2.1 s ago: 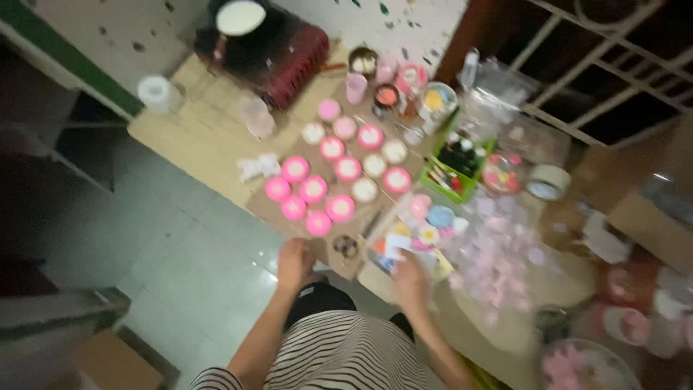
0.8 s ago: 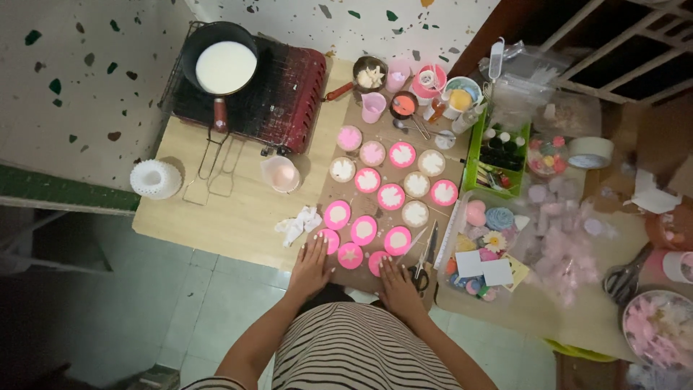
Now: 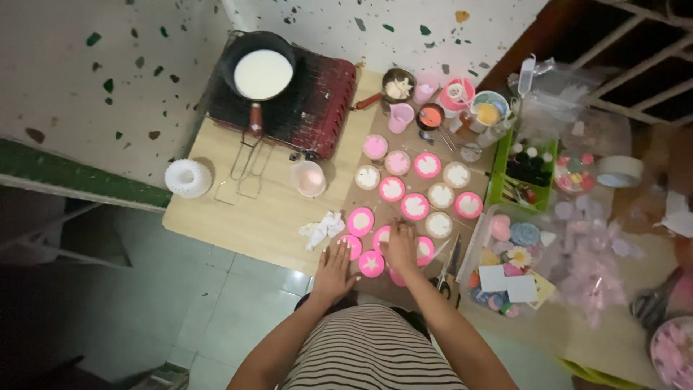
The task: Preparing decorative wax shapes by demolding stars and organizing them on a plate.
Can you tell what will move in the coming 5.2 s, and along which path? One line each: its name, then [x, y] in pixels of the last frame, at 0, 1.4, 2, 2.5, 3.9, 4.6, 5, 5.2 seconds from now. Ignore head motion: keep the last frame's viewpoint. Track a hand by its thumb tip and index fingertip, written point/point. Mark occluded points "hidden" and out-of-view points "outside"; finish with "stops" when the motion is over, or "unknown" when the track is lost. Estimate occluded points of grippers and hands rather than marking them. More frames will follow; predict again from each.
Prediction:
pink silicone star mold: [397, 275] [397, 275] [397, 275] [397, 275] [434, 248] [473, 286] stops
pink mold with round wax shell: [384, 239] [408, 231] [398, 239] [398, 237] hidden hidden hidden hidden
pink mold with oval wax shell: [361, 221] [361, 221] [381, 223] [375, 214] [397, 233] stops
cream wax starfish: hidden [408, 272] [408, 272] [408, 272] [428, 243] [462, 276] stops
left hand: [359, 277]/[347, 244] [383, 207]/[380, 203] [379, 228]/[374, 216] [373, 211]/[365, 203] [434, 250]/[435, 243] [468, 291]/[472, 275] stops
right hand: [381, 244]/[394, 218] [422, 236]/[420, 232] [411, 246]/[413, 238] [444, 291]/[445, 286] [446, 261]/[447, 248] [489, 294]/[483, 280] stops

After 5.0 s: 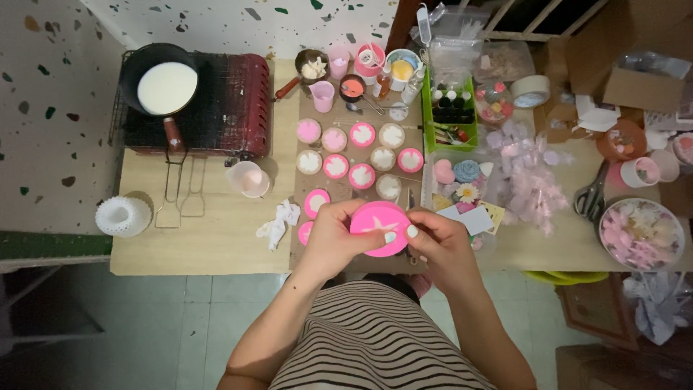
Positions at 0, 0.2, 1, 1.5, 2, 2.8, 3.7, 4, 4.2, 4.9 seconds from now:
pink silicone star mold: [379, 229] [380, 228] [384, 232] [384, 219] [383, 225] [385, 209] [386, 224] [387, 219] [385, 212] [390, 229]
cream wax starfish: [380, 226] [381, 226] [385, 231] [385, 217] [384, 222] [386, 207] [387, 221] [387, 217] [386, 209] [389, 225]
left hand: [384, 236]/[386, 222] [385, 235]/[386, 220] [386, 240]/[389, 227] [386, 228]/[387, 211] [388, 231]/[388, 216] [388, 217]/[385, 200] [390, 227]/[391, 213] [390, 224]/[392, 208] [391, 216]/[390, 200] [395, 233]/[397, 219]
right hand: [409, 231]/[400, 221] [409, 231]/[399, 222] [407, 229]/[403, 226] [405, 227]/[397, 221] [401, 226]/[402, 220] [405, 220]/[394, 216] [410, 218]/[403, 215] [412, 214]/[400, 214] [405, 221]/[399, 218] [411, 216]/[404, 220]

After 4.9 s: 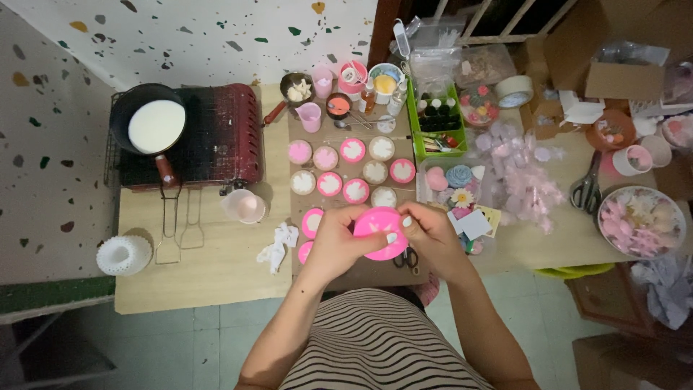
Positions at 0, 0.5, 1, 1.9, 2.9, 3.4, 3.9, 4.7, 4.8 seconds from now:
pink silicone star mold: [381, 234] [379, 217] [387, 237] [387, 231] [391, 219] [391, 222] [401, 210] [401, 222] [399, 221]
cream wax starfish: [380, 230] [379, 214] [387, 233] [390, 226] [391, 221] [392, 223] [401, 210] [404, 223] [402, 223]
left hand: [386, 238]/[387, 223] [384, 220]/[383, 203] [393, 241]/[398, 227] [395, 236]/[394, 219] [374, 205]/[383, 210] [372, 205]/[374, 216] [390, 231]/[391, 208] [384, 240]/[389, 215] [381, 238]/[387, 215]
right hand: [400, 219]/[394, 223] [403, 221]/[397, 223] [405, 224]/[404, 225] [415, 219]/[407, 219] [413, 223]/[404, 210] [415, 223]/[401, 211] [418, 220]/[414, 207] [432, 212]/[414, 206] [430, 213]/[414, 208]

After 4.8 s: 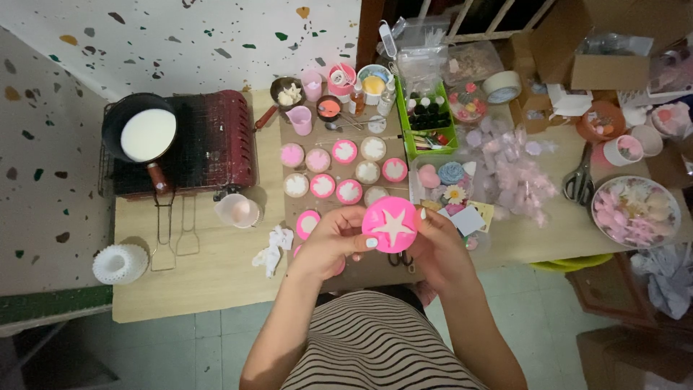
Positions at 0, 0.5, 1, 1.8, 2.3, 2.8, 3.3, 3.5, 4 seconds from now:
pink silicone star mold: [390, 224] [382, 230] [374, 235] [380, 223] [377, 232] [371, 233] [366, 226] [368, 222] [366, 246]
cream wax starfish: [393, 225] [383, 233] [375, 237] [379, 227] [375, 229] [381, 207] [387, 192] [395, 179] [448, 177]
left hand: [372, 242]/[378, 219] [358, 214]/[371, 218] [360, 208]/[371, 214] [364, 206]/[375, 213] [363, 211]/[375, 218] [359, 214]/[366, 222] [349, 210]/[359, 217] [348, 212]/[358, 215] [353, 242]/[353, 242]
right hand: [420, 215]/[405, 211] [407, 225]/[401, 220] [390, 250]/[407, 213] [395, 232]/[397, 225] [387, 224]/[381, 213] [393, 202]/[390, 201] [406, 186]/[398, 188] [415, 176]/[407, 178] [467, 187]/[459, 181]

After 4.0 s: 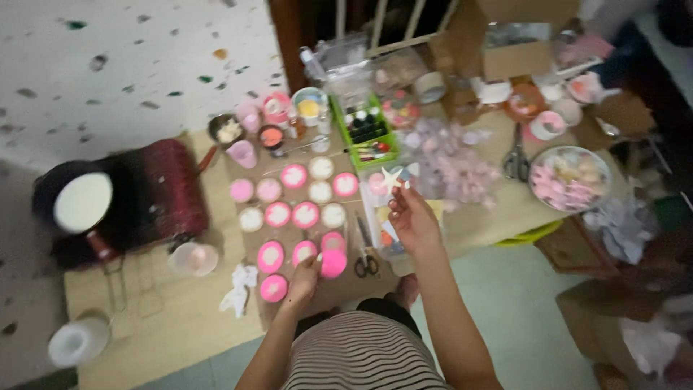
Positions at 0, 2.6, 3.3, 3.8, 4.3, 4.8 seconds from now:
pink silicone star mold: [332, 262] [322, 296] stops
cream wax starfish: [391, 180] [552, 187] [552, 187] [562, 180] [600, 173] [664, 187]
floral plate of wax shapes: [570, 179] [570, 179] [588, 195] [638, 196] [662, 212] outside
right hand: [407, 187]/[400, 183] [576, 194]/[573, 189] [581, 225]/[578, 235] [608, 221]/[598, 230] outside outside

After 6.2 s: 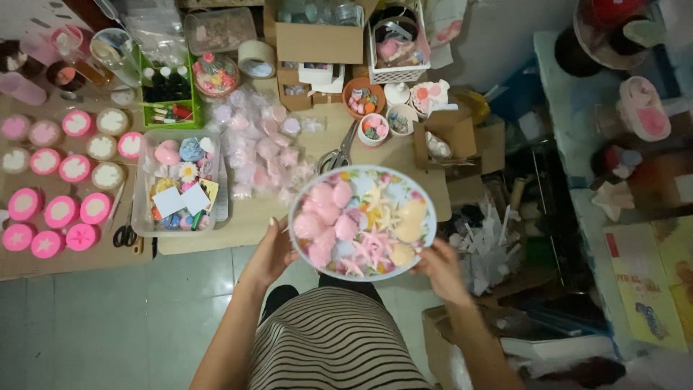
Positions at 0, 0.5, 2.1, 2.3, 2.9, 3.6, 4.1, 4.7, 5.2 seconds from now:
pink silicone star mold: [47, 244] [47, 244] [41, 240] [18, 229] outside outside outside outside outside
cream wax starfish: [388, 217] [401, 203] hidden hidden hidden hidden hidden hidden hidden
floral plate of wax shapes: [362, 222] [387, 207] outside stops
left hand: [270, 231]/[292, 217] [224, 269]/[232, 271] [67, 246]/[53, 251] [45, 231]/[35, 239] outside outside outside outside outside
right hand: [420, 247]/[413, 239] [422, 230]/[418, 226] unknown

